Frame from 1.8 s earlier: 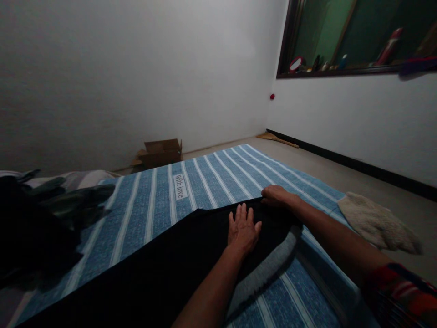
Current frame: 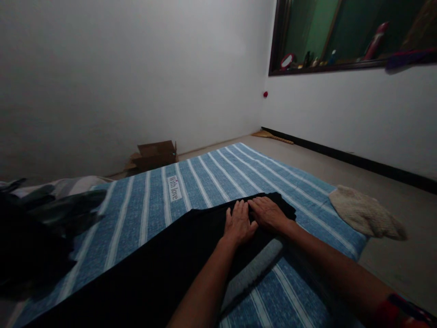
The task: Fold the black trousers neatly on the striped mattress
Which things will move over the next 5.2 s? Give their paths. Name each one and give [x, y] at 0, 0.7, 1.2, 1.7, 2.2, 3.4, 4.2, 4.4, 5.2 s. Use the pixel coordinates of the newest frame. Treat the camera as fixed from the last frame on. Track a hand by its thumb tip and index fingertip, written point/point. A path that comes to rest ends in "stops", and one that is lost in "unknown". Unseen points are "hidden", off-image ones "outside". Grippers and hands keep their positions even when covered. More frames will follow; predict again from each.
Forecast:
black trousers with grey side panel: [174, 260] [174, 260] [174, 260] [184, 257] [185, 257] [183, 261] [184, 260] [184, 259] [182, 263]
left hand: [256, 221]/[247, 204] [258, 221]/[251, 204] [259, 220]/[252, 205] [271, 213]/[261, 200] [280, 218]/[263, 199] [278, 220]/[263, 199] [283, 220]/[262, 200] [285, 222]/[263, 199] [285, 224]/[263, 199]
right hand: [252, 212]/[248, 205] [253, 214]/[247, 206] [259, 214]/[256, 203] [277, 204]/[269, 196] [281, 208]/[275, 200] [275, 207]/[266, 204] [283, 201]/[278, 198] [299, 201]/[297, 198] [298, 222]/[297, 225]

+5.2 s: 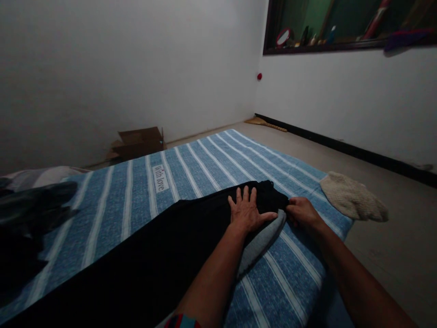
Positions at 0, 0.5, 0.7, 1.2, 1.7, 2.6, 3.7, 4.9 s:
black trousers with grey side panel: [171, 254] [165, 266] stops
left hand: [276, 213]/[254, 189] [276, 216]/[254, 189] [267, 212]/[254, 189] [270, 217]/[258, 192] [256, 214]/[248, 195] [215, 230]/[203, 214] [203, 248]/[188, 228] [192, 261]/[173, 243]
right hand: [287, 210]/[287, 212] [281, 200]/[277, 196] [263, 207]/[256, 198] [249, 204]/[244, 195] [252, 207]/[250, 197] [246, 214]/[248, 198] [225, 241]/[224, 222] [226, 240]/[225, 222]

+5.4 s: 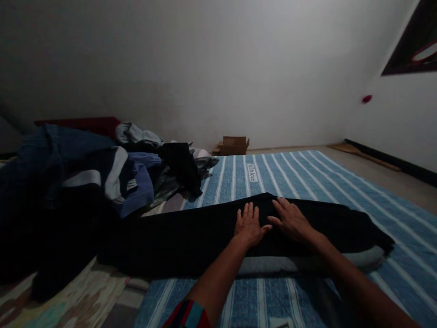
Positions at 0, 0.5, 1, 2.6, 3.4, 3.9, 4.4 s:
black trousers with grey side panel: [242, 233] [242, 233] [242, 233] [250, 235] [254, 234] hidden hidden
left hand: [272, 225]/[257, 208] [261, 224]/[256, 207] [262, 211]/[259, 201] [123, 267]/[107, 271] [127, 251]/[110, 268] unknown
right hand: [270, 218]/[274, 203] [261, 217]/[266, 206] unknown

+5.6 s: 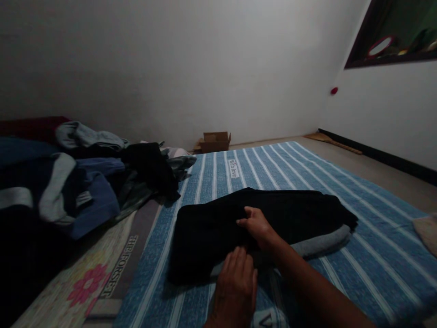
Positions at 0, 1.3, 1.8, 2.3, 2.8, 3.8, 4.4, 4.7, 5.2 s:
black trousers with grey side panel: [256, 228] [261, 227] [260, 227] [261, 228] [259, 228] [268, 227] stops
left hand: [249, 271]/[254, 259] [244, 269]/[231, 280] [243, 266]/[230, 280] [240, 264]/[228, 282] [238, 262]/[226, 276] [240, 238]/[239, 228] [258, 244]/[246, 222] [254, 246]/[246, 224] [248, 232]/[239, 218]
right hand: [237, 223]/[237, 218] [277, 220]/[277, 200] [269, 216]/[267, 202] [271, 217]/[268, 210] [270, 219]/[266, 207] [271, 213]/[273, 215] [263, 215]/[262, 207] [249, 228]/[247, 216] [257, 227]/[253, 216]

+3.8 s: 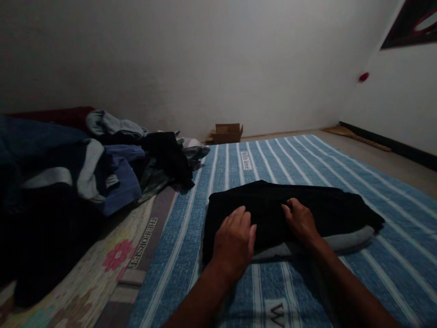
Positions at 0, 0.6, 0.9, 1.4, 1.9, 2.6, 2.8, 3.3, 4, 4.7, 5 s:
black trousers with grey side panel: [280, 220] [284, 221] [284, 221] [284, 221] [270, 223] [271, 221] [270, 222] [264, 220] [257, 217] stops
left hand: [253, 228]/[252, 218] [270, 235]/[257, 213] [266, 236]/[258, 215] [259, 223]/[250, 208] [261, 225]/[254, 205] [262, 225]/[257, 204] [261, 226]/[258, 205] [259, 224]/[255, 206] [212, 245]/[205, 237] [217, 252]/[212, 246] [215, 254]/[212, 264]
right hand: [284, 206]/[285, 208] [276, 207]/[275, 200] [260, 219]/[258, 207] [268, 219]/[265, 208] [208, 195]/[218, 197] [213, 200]/[212, 201] [211, 202]/[211, 201] [213, 200]/[210, 202] [205, 204]/[211, 203] [214, 200]/[209, 202] [211, 199]/[209, 198]

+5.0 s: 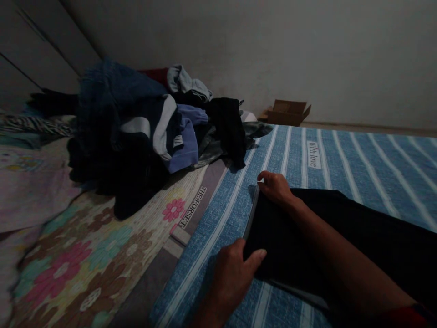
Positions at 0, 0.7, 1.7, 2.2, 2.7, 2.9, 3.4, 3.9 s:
black trousers with grey side panel: [347, 251] [364, 253] [435, 293] stops
left hand: [259, 251]/[252, 258] [279, 239]/[265, 210] [297, 226]/[287, 201] [304, 233]/[291, 205] [309, 243]/[297, 214] [308, 242]/[296, 213] [326, 245]/[317, 218] [343, 252]/[333, 222]
right hand: [261, 183]/[258, 180] [258, 175]/[257, 172] [308, 241]/[314, 215] [308, 243]/[317, 214] [308, 248]/[317, 218] [312, 249]/[323, 222] [337, 251]/[350, 227] [370, 246]/[374, 223]

